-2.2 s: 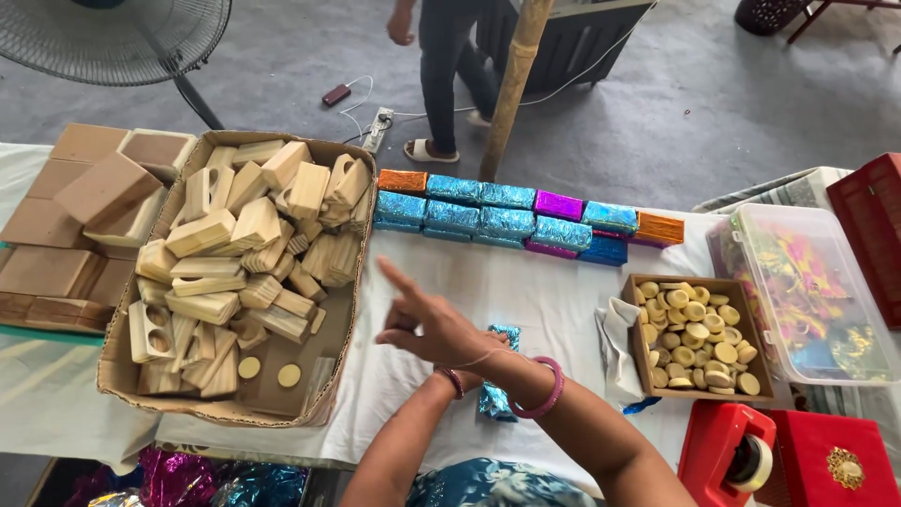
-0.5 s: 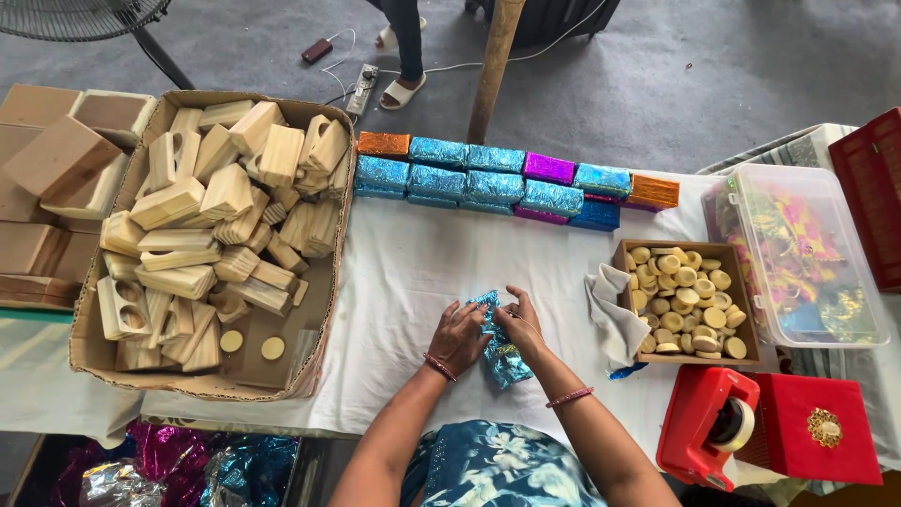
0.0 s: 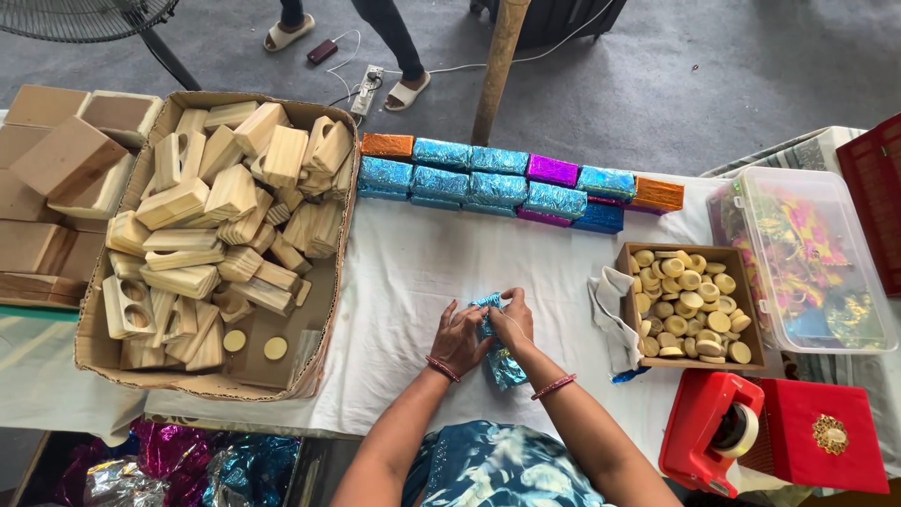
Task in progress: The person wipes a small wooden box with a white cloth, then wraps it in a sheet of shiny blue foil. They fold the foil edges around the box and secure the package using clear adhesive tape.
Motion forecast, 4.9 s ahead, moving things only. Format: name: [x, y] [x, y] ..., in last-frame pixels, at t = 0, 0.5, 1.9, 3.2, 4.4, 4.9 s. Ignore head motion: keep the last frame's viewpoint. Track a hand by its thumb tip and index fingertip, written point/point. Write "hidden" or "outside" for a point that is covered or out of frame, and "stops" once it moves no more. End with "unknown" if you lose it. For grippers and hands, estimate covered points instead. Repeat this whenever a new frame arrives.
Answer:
small box wrapped in blue foil: [498, 342] [502, 345] [500, 345] [497, 318] [513, 315] [517, 313]
left hand: [492, 338]/[482, 314] [492, 340]/[491, 304] [499, 350]/[505, 323] [501, 339]/[483, 285] [506, 316]/[509, 296] [508, 313]/[511, 302]
right hand: [492, 307]/[507, 294] [494, 319]/[520, 308] [613, 288]/[615, 267] [500, 329]/[506, 296] [522, 320]/[520, 306] [525, 313]/[529, 302]

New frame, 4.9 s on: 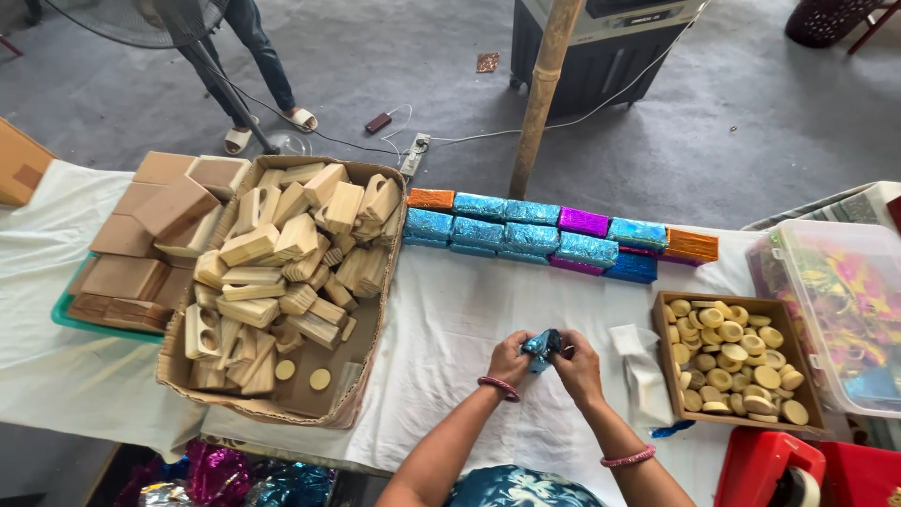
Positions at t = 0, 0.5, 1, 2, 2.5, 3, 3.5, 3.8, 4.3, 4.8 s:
left hand: [532, 348]/[535, 338] [523, 341]/[517, 335] [526, 351]/[527, 342] [531, 338]/[529, 326] [524, 341]/[521, 318] [526, 342]/[522, 333] [525, 336]/[527, 317] [528, 338]/[530, 319] [529, 341]/[535, 330] [522, 338]/[532, 327]
right hand: [549, 350]/[553, 339] [542, 346]/[540, 335] [543, 343]/[541, 336] [539, 341]/[544, 336] [538, 333]/[542, 322] [535, 328]/[535, 328] [534, 335]/[535, 321] [539, 330]/[543, 314] [537, 338]/[541, 331] [537, 335]/[539, 332]

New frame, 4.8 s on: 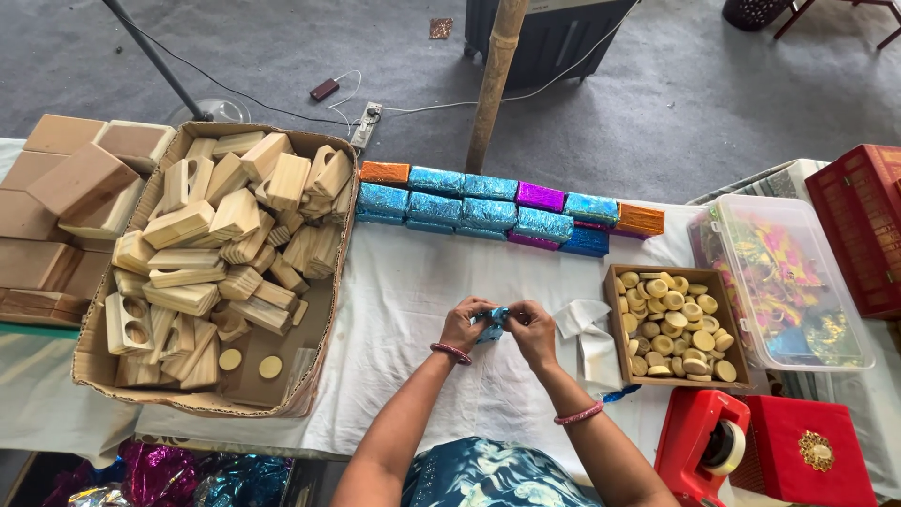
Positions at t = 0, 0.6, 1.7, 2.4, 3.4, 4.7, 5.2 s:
small box wrapped in blue foil: [493, 323] [495, 325] [492, 328] [490, 327] [489, 315] [483, 350] [483, 354]
left hand: [489, 319]/[498, 307] [495, 337]/[499, 307] [492, 332]/[504, 314] [488, 333]/[504, 318] [494, 314]/[496, 305] [492, 354]/[489, 332] [491, 357]/[492, 339]
right hand: [504, 315]/[505, 312] [500, 326]/[499, 313] [500, 340]/[504, 327] [498, 338]/[497, 334] [503, 330]/[494, 319] [594, 392]/[584, 375] [716, 490]/[711, 484]

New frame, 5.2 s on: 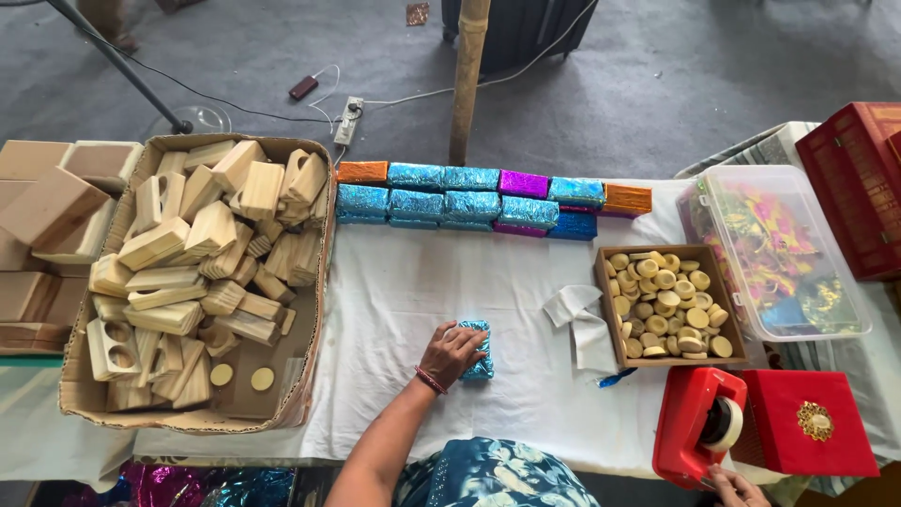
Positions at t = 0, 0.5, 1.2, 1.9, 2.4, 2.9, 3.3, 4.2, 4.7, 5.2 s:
piece of clear adhesive tape: hidden hidden [703, 472] [561, 381] [473, 325] [477, 327] [474, 328] hidden hidden hidden
left hand: [484, 353]/[484, 335] [481, 352]/[480, 337] [482, 363]/[478, 325] [485, 364]/[479, 331] [500, 360]/[480, 334] [491, 371]/[481, 337] stops
right hand: [717, 467]/[712, 462] [719, 468]/[711, 464] [702, 484]/[695, 485] [577, 435]/[583, 439] [472, 322]/[470, 326] [474, 323]/[485, 316] [474, 325]/[486, 322] [475, 333]/[500, 333] [484, 328]/[505, 343] [481, 349]/[503, 350]

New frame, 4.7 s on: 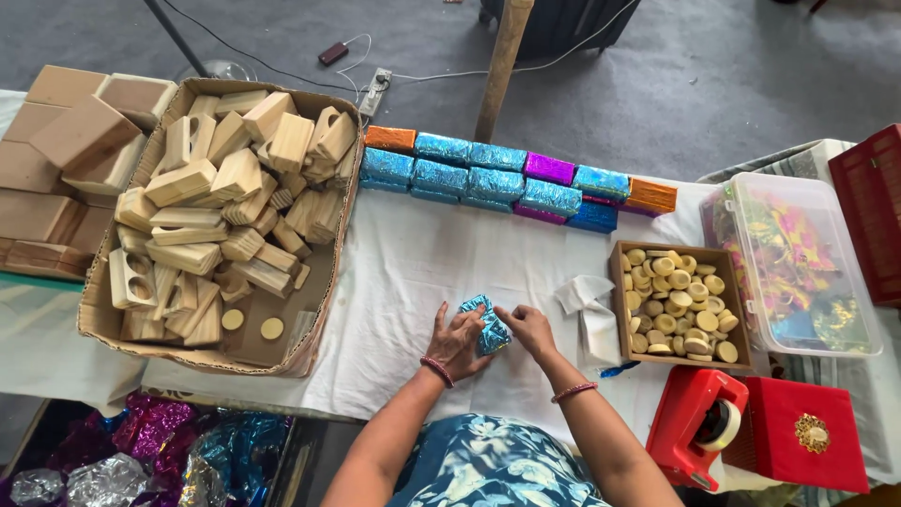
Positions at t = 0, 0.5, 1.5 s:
left hand: [490, 359]/[481, 326] [491, 359]/[483, 326] [479, 332]/[468, 295]
right hand: [495, 313]/[514, 329] [489, 332]/[510, 337] [510, 328]/[501, 298]

